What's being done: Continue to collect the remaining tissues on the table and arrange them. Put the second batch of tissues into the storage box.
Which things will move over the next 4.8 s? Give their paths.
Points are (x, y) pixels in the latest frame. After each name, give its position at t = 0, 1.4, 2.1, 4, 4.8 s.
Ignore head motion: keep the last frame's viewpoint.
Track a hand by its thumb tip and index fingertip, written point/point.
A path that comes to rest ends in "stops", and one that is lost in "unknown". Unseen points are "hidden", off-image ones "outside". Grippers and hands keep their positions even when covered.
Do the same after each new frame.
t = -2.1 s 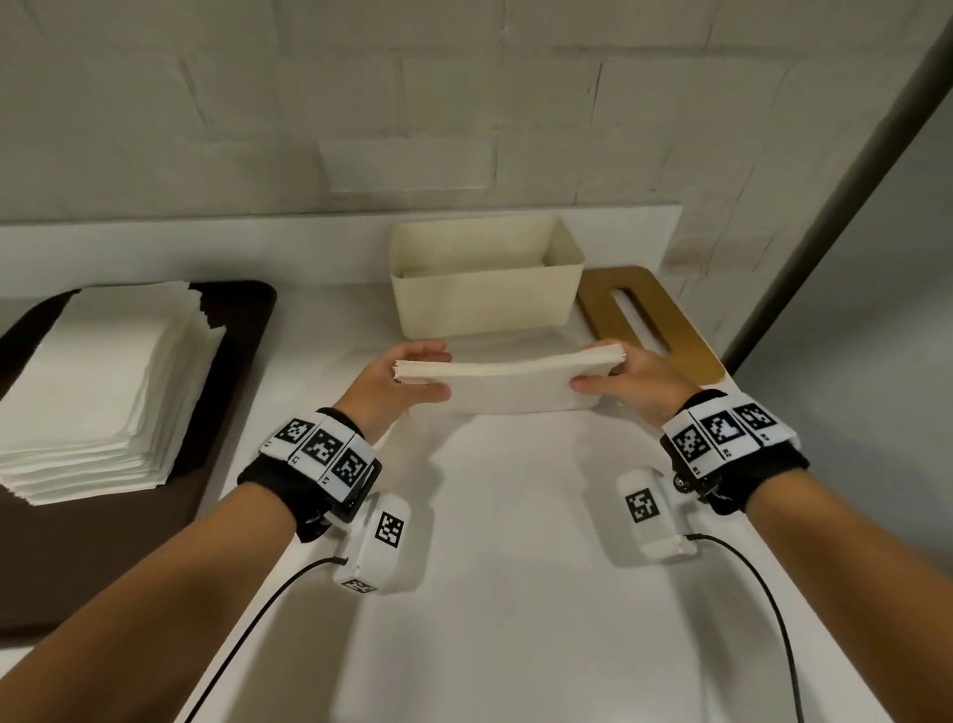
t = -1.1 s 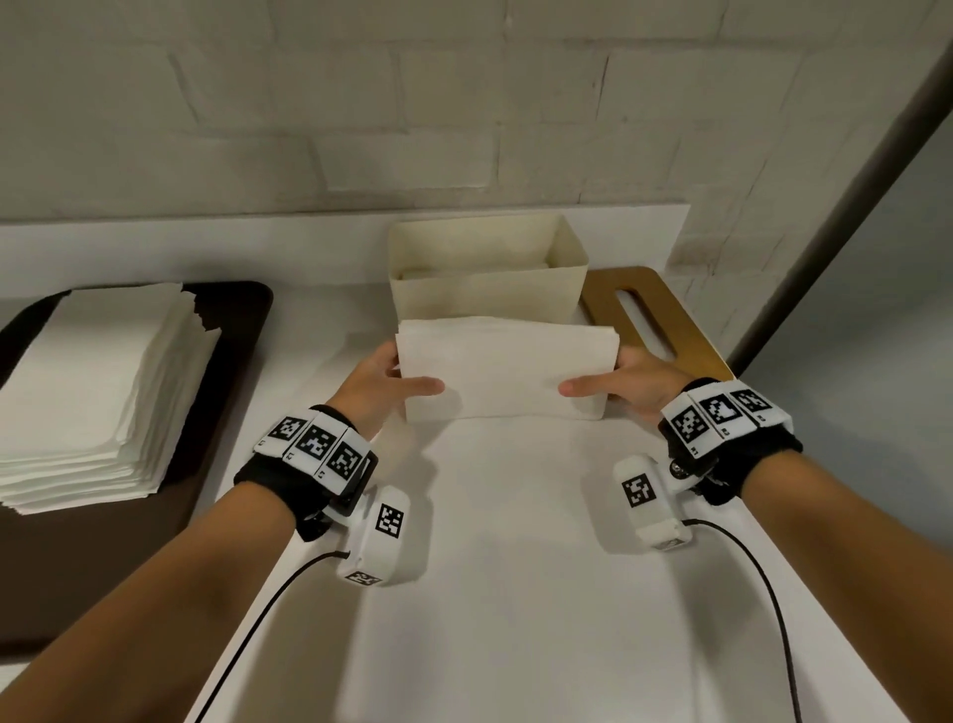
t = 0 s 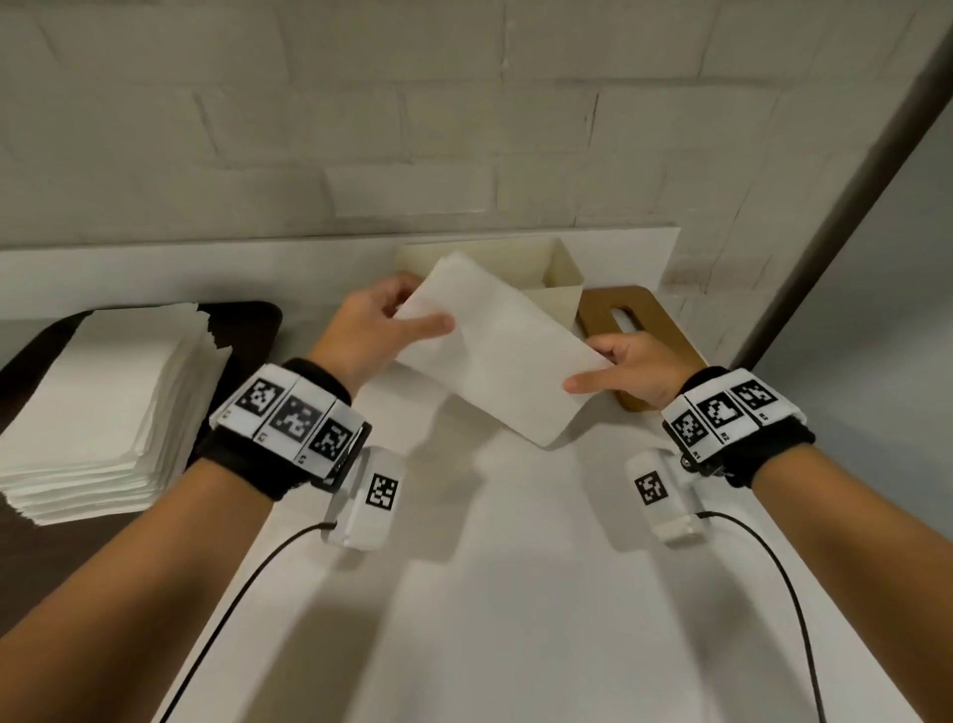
thin stack of white tissues: (503, 349) (504, 343) (525, 319) hidden (483, 287)
left hand: (453, 320)/(444, 297) (486, 307)/(474, 278) (449, 359)/(445, 339) (323, 242)/(322, 244) (89, 391)/(68, 419)
right hand: (565, 385)/(557, 358) (500, 342)/(507, 328) (595, 324)/(595, 296) (478, 235)/(488, 227) (145, 388)/(178, 388)

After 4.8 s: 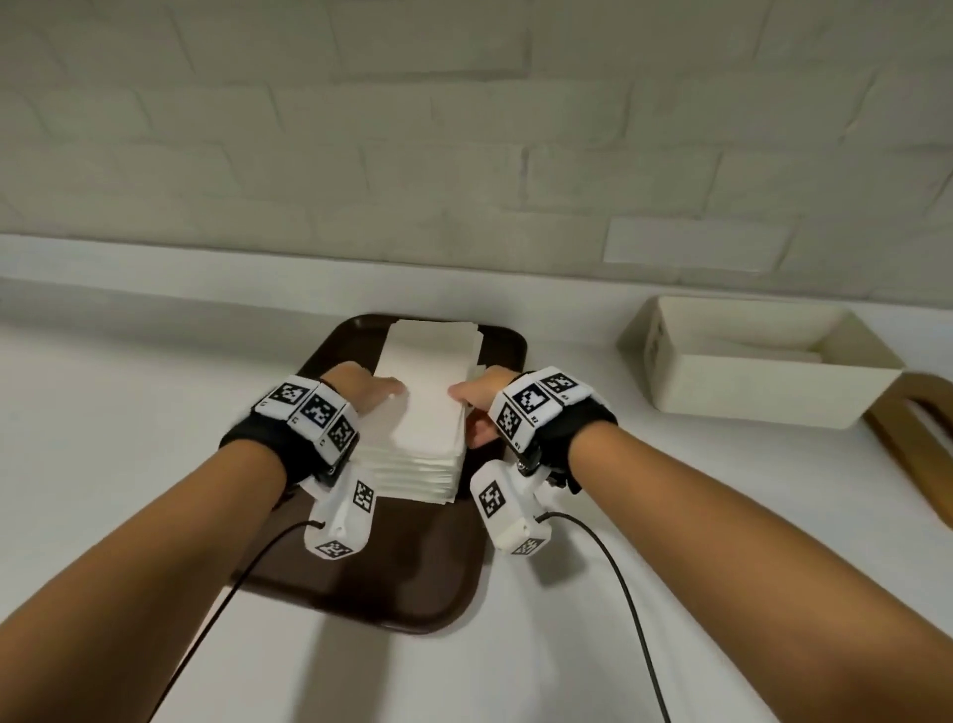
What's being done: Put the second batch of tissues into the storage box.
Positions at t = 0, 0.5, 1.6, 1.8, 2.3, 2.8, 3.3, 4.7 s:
stack of white tissues: (423, 391) (444, 378) (839, 522) (803, 517) (830, 524) (852, 524) (800, 522) (910, 444)
left hand: (402, 387)/(374, 406) (442, 394)/(413, 370) (742, 500)/(728, 431) (694, 514)/(649, 428) (700, 537)/(674, 448) (731, 509)/(708, 417) (738, 531)/(711, 463) (822, 461)/(744, 371)
right hand: (450, 395)/(460, 398) (468, 414)/(482, 413) (858, 535)/(838, 473) (845, 551)/(814, 485) (873, 565)/(841, 473) (860, 549)/(815, 432) (764, 548)/(739, 471) (879, 413)/(862, 356)

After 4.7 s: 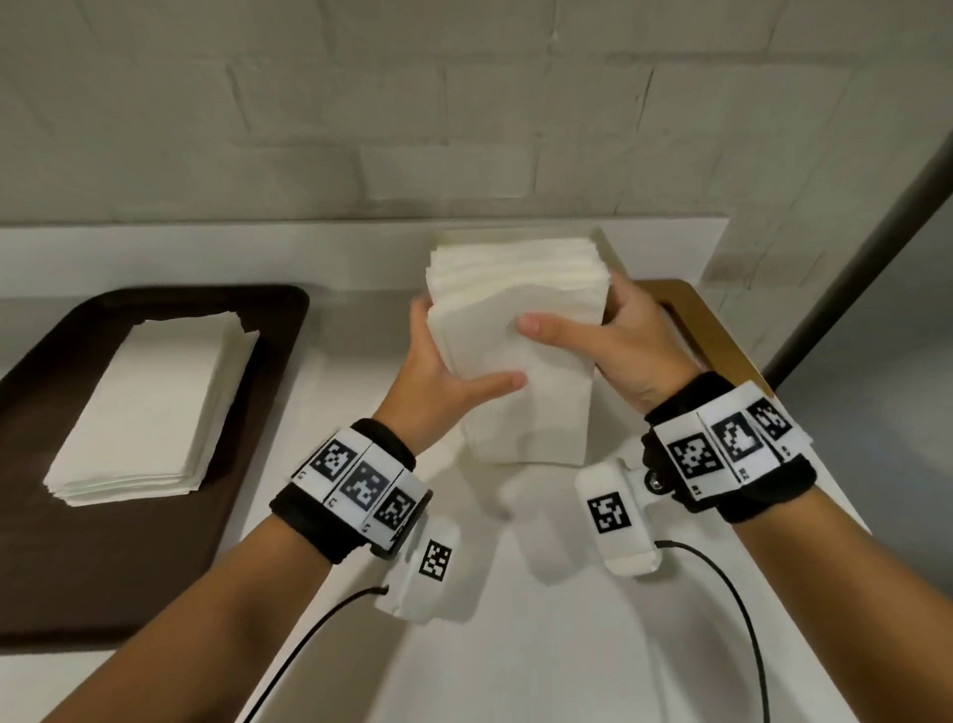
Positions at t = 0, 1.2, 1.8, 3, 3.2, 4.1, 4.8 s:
stack of white tissues: (521, 350) (534, 414) (521, 390) (505, 383) (506, 384) (506, 395) (547, 275)
left hand: (520, 376)/(467, 299) (471, 407)/(472, 361) (428, 430)/(431, 381) (522, 398)/(473, 302) (535, 405)/(465, 288) (505, 454)/(496, 371) (472, 303)/(478, 280)
right hand: (523, 324)/(531, 270) (584, 425)/(579, 374) (591, 427)/(575, 372) (503, 408)/(514, 321) (509, 394)/(530, 301) (511, 376)/(513, 305) (625, 213)/(618, 203)

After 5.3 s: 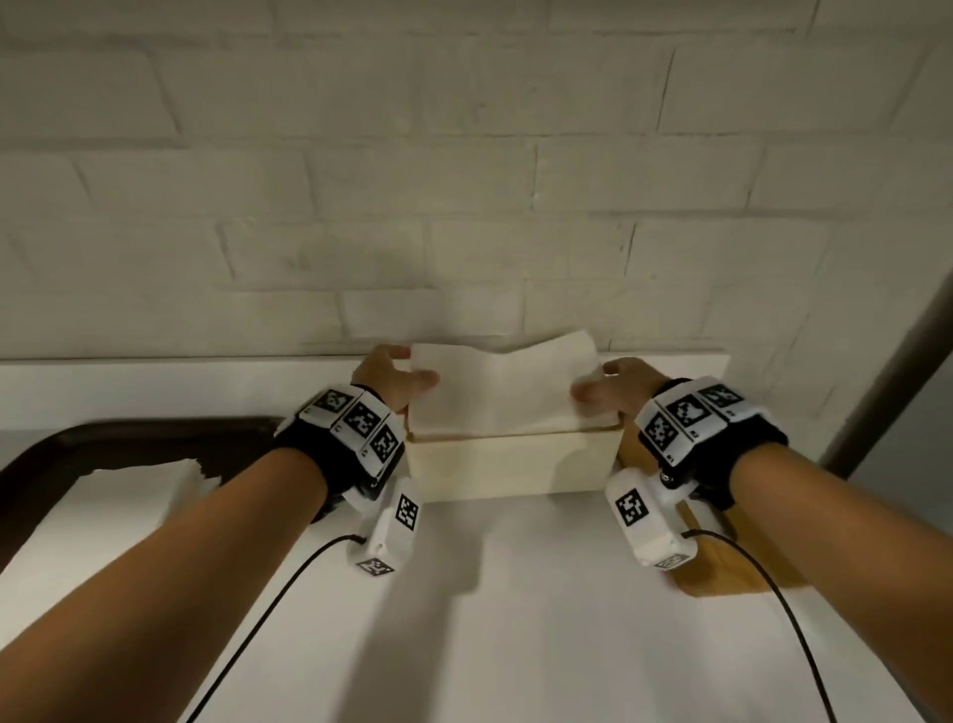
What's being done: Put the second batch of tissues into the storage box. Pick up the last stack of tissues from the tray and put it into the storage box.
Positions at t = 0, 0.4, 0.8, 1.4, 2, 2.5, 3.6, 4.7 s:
stack of white tissues: (506, 389) (507, 404) (499, 408) stops
stack of white tissues: (97, 544) (97, 544) (97, 544) (97, 544) (96, 577) (110, 560) (492, 629) (446, 610)
left hand: (442, 374)/(414, 355) (451, 399)/(427, 365) (481, 395)/(449, 420) (148, 443)/(146, 452) (59, 585)/(19, 594) (66, 572)/(49, 536) (400, 648)/(383, 546) (395, 635)/(398, 529)

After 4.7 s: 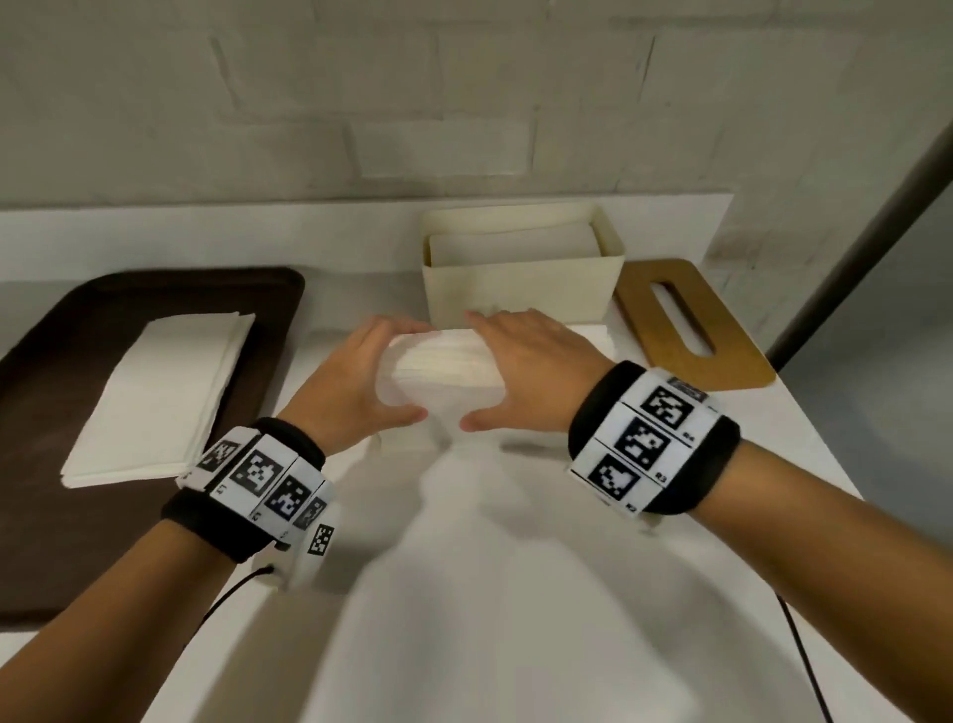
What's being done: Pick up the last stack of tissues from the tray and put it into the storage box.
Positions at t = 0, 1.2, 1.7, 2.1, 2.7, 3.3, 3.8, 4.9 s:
stack of white tissues: (469, 391) (508, 378) (516, 321) (508, 334) (511, 335) (551, 235) (522, 194) (527, 223)
left hand: (428, 408)/(427, 326) (443, 419)/(446, 352) (496, 276)/(476, 205) (520, 338)/(463, 256) (518, 385)/(490, 306) (481, 300)/(478, 287) (453, 199)/(425, 168) (499, 257)/(483, 240)
right hand: (460, 414)/(461, 301) (579, 403)/(581, 342) (521, 348)/(518, 304) (503, 349)/(513, 292) (515, 301)/(514, 256) (615, 190)/(619, 193) (581, 211)/(591, 216) (566, 253)/(553, 242)

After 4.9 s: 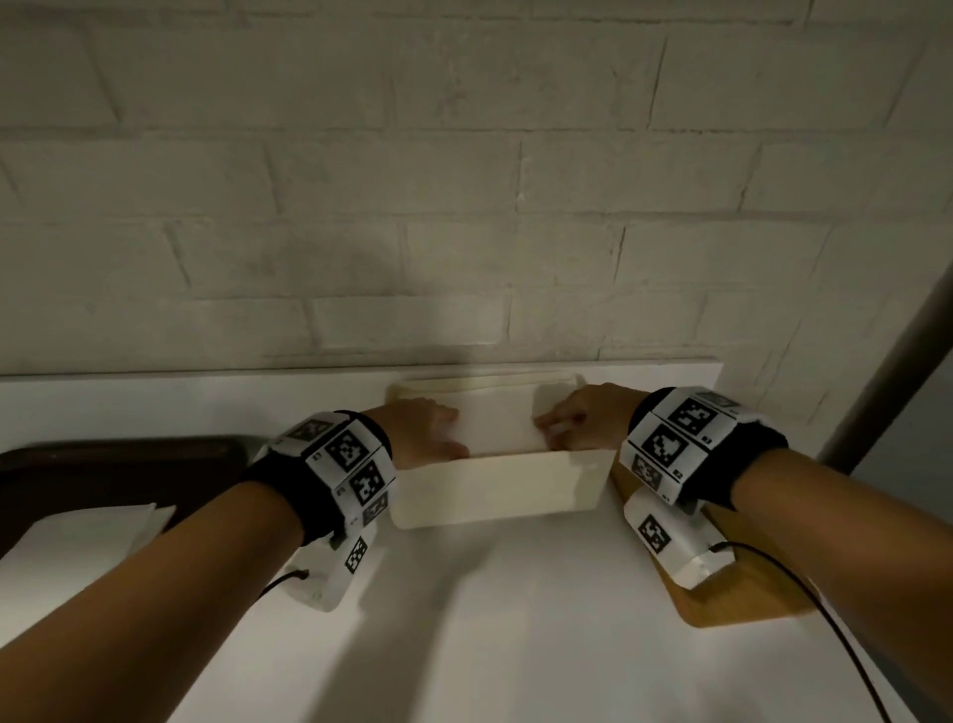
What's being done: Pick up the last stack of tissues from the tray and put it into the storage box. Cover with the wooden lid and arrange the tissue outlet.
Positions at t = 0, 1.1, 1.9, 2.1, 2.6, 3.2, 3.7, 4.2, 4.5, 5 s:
slotted wooden lid: (722, 559) (689, 510) (615, 397) (487, 373) (474, 415) (478, 411) (491, 413) (514, 404) (518, 406) (529, 409)
left hand: (470, 445)/(453, 416) (440, 461)/(441, 423) (404, 445)/(397, 401) (416, 472)/(386, 419) (420, 483)/(406, 421) (412, 462)/(411, 417) (405, 417)/(392, 384) (444, 407)/(415, 378) (434, 411)/(413, 374) (470, 390)/(484, 387)
right hand: (547, 438)/(532, 418) (630, 552)/(672, 469) (583, 412)/(617, 399) (524, 428)/(530, 376) (530, 457)/(509, 403) (529, 457)/(512, 404) (572, 399)/(579, 373) stops

